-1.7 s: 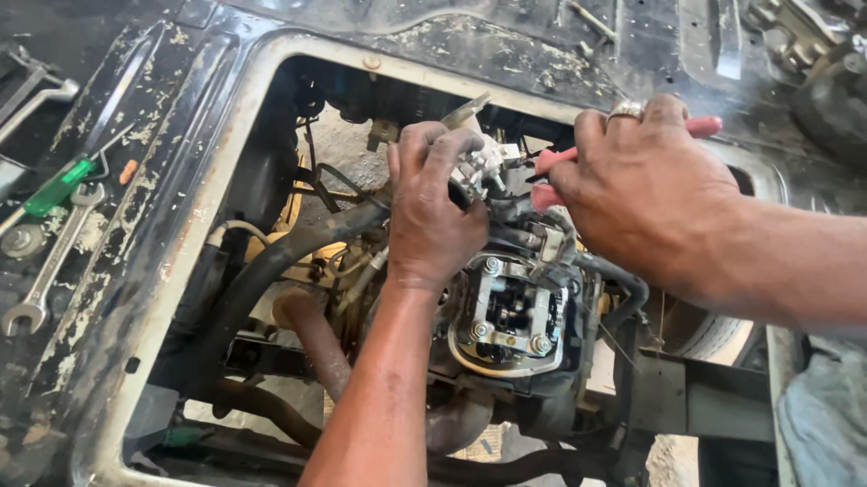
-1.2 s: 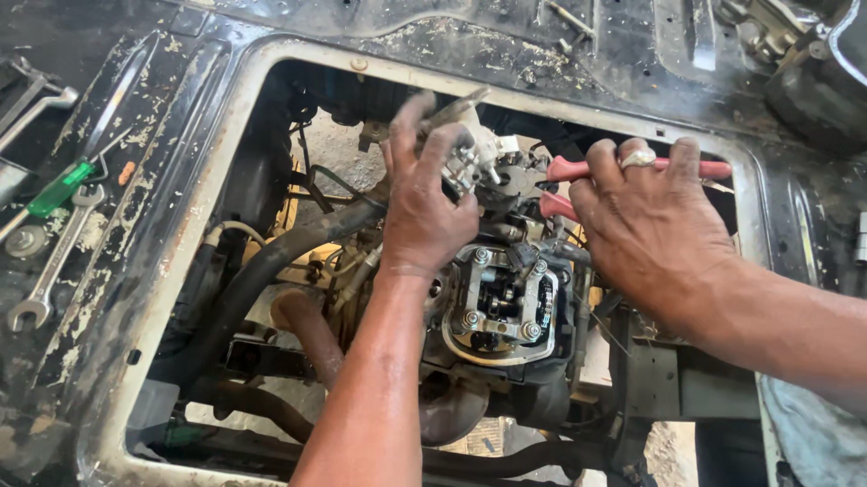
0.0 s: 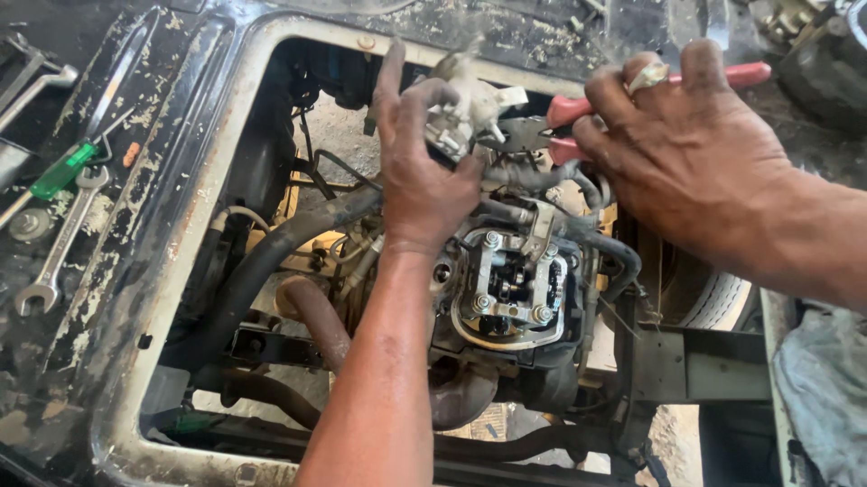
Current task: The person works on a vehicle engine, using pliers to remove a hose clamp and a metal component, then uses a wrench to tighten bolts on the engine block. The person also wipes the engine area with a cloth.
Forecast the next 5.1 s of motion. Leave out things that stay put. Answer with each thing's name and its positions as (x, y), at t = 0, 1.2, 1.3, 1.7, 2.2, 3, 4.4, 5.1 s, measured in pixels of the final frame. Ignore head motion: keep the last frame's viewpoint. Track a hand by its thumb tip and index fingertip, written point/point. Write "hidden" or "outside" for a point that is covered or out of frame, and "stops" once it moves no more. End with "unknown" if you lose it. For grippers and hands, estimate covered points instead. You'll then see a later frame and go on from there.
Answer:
red-handled pliers: (562, 129) (752, 179) (746, 180) (746, 174) (726, 175) (709, 50) stops
metal throttle body: (467, 108) outside outside outside stops
grey cloth rag: (826, 399) (826, 399) (826, 399) (826, 399) (826, 399) (826, 399) (575, 143) (561, 163)
left hand: (492, 133)/(456, 94) (567, 45)/outside (556, 17)/outside (538, 108)/(488, 36) (533, 183)/(514, 195) (540, 168)/(510, 192) (573, 153)/(639, 152) (620, 195)/(641, 162)
right hand: (619, 158)/(588, 103) (739, 234)/(743, 191) (734, 230)/(740, 195) (736, 225)/(744, 188) (735, 230)/(735, 188) (832, 381)/outside (583, 164)/(583, 161) (565, 229)/(604, 159)

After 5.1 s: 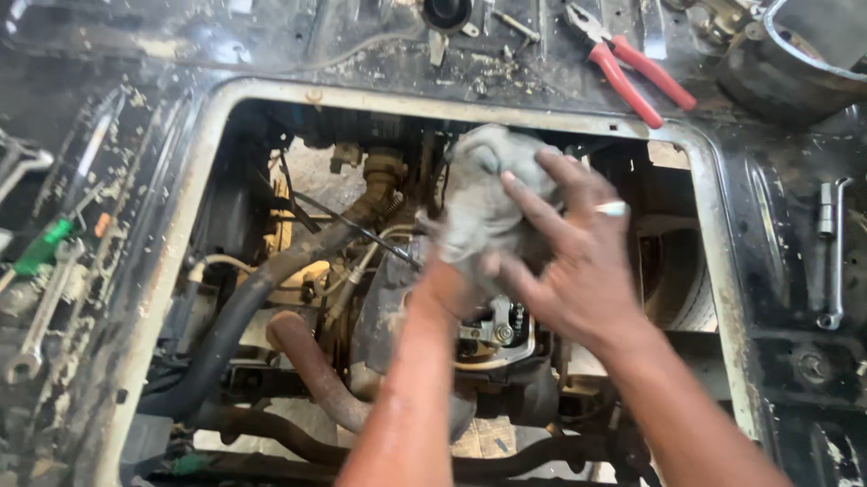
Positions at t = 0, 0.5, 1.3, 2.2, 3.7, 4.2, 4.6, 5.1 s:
grey cloth rag: (488, 196) (569, 264) (592, 222) (439, 219) outside outside hidden hidden
long silver ring wrench: (837, 254) (837, 254) (837, 254) (837, 254) hidden (850, 312) (527, 208) (535, 216)
steel socket with extension: (825, 210) (825, 210) (825, 210) (825, 210) (825, 210) (642, 223) (503, 233) (404, 237)
left hand: (525, 222)/(548, 188) (378, 275)/(394, 229) (392, 215)/(377, 152) (465, 206)/(425, 181) (351, 219)/(405, 255) (382, 201)/(407, 229) (530, 240)/(528, 218) (396, 224)/(380, 228)
right hand: (494, 255)/(515, 191) (582, 227)/(605, 254) (625, 168)/(624, 198) (536, 220)/(457, 184) (823, 233)/(864, 243) (833, 215)/outside (514, 251)/(527, 208) (529, 223)/(555, 173)

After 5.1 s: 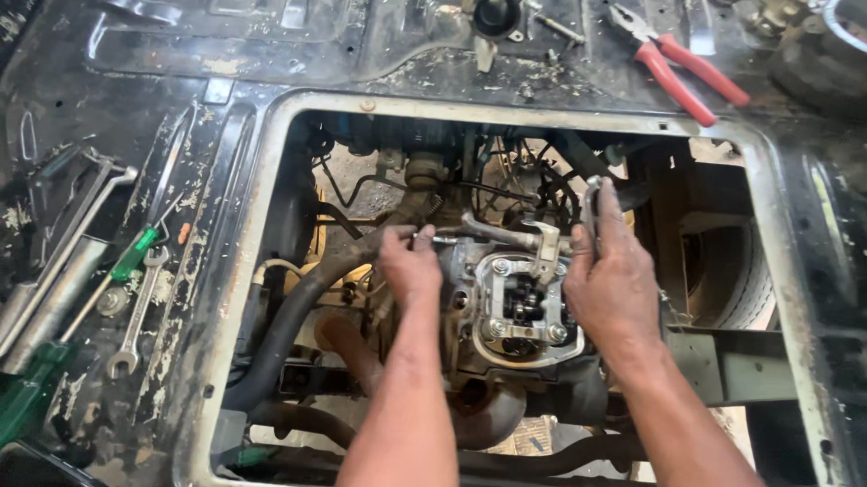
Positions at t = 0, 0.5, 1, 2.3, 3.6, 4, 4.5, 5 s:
long silver ring wrench: (591, 223) (598, 278) (584, 265) hidden (493, 222) (466, 236) (595, 286) (537, 434)
left hand: (429, 226)/(412, 231) (430, 233)/(424, 232) (411, 230)/(408, 225) (444, 234)/(458, 221) (447, 236)/(454, 228) (457, 244)/(454, 234) stops
right hand: (579, 229)/(606, 179) (622, 204)/(591, 209) (612, 215)/(592, 193) (436, 280)/(438, 266) (465, 223)/(462, 218) (469, 242)/(459, 221) (596, 206)/(580, 220) (470, 394)/(485, 413)

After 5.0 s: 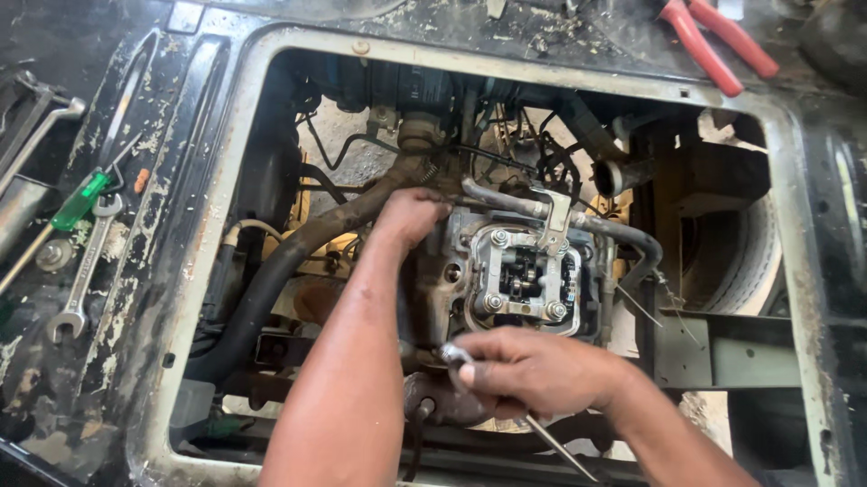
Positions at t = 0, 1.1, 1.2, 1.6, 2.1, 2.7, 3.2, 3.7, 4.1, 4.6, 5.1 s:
long silver ring wrench: (526, 417) (541, 424) (540, 422) (541, 421) (542, 420) (560, 362) (563, 358) (569, 351) (573, 338) (572, 335) (571, 328)
left hand: (449, 207)/(445, 203) (448, 198)/(430, 212) (446, 194)/(429, 208) (447, 195)/(426, 213) (448, 186)/(427, 202) (458, 211)/(453, 211) (454, 208)/(453, 215) (452, 184)/(437, 197) (454, 198)/(438, 195) (445, 202)/(432, 207) (441, 198)/(424, 209)
right hand: (457, 372)/(472, 393) (466, 383)/(477, 400) (465, 383)/(480, 401) (470, 382)/(486, 397) (471, 379)/(485, 395) (535, 278)/(505, 296) (548, 268)/(506, 277) (556, 260)/(519, 268) (564, 243)/(524, 252) (569, 238)/(530, 244) (567, 236)/(531, 243)

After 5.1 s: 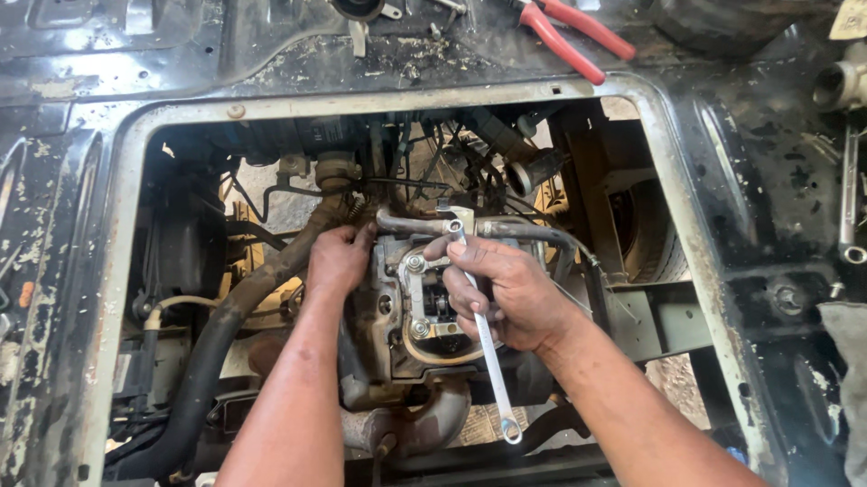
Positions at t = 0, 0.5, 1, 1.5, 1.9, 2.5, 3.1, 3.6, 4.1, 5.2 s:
long silver ring wrench: (484, 331) (485, 329) (483, 321) (485, 362) (461, 361) (399, 317) (331, 443) (343, 459) (367, 347) (355, 343)
left hand: (372, 228)/(362, 242) (371, 230)/(361, 248) (346, 185)/(343, 208) (814, 196)/(816, 193) (810, 249)/(864, 212) (329, 311)/(316, 311) (350, 372)/(355, 368) (360, 364)/(370, 354) (367, 365)/(377, 357) (345, 364)/(372, 357)
right hand: (460, 245)/(431, 259) (460, 242)/(431, 256) (467, 240)/(442, 253) (444, 275)/(436, 284) (423, 279)/(410, 274) (382, 315)/(379, 313) (360, 455)/(348, 447) (334, 470)/(351, 457) (322, 363)/(330, 362) (337, 299)/(352, 261)

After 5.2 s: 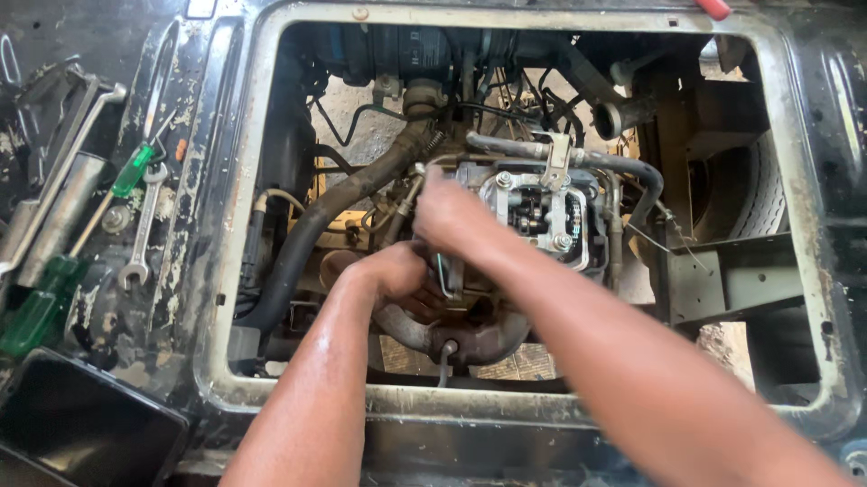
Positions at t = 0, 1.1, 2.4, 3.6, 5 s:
long silver ring wrench: (439, 257) (614, 191) (662, 174) (645, 180) (647, 179)
left hand: (428, 275)/(451, 275) (437, 304)/(440, 312) (439, 300)/(439, 310) stops
right hand: (429, 213)/(444, 182) (601, 159)/(594, 147) (674, 120)/(664, 123) (655, 127)/(648, 139) (656, 129)/(648, 139)

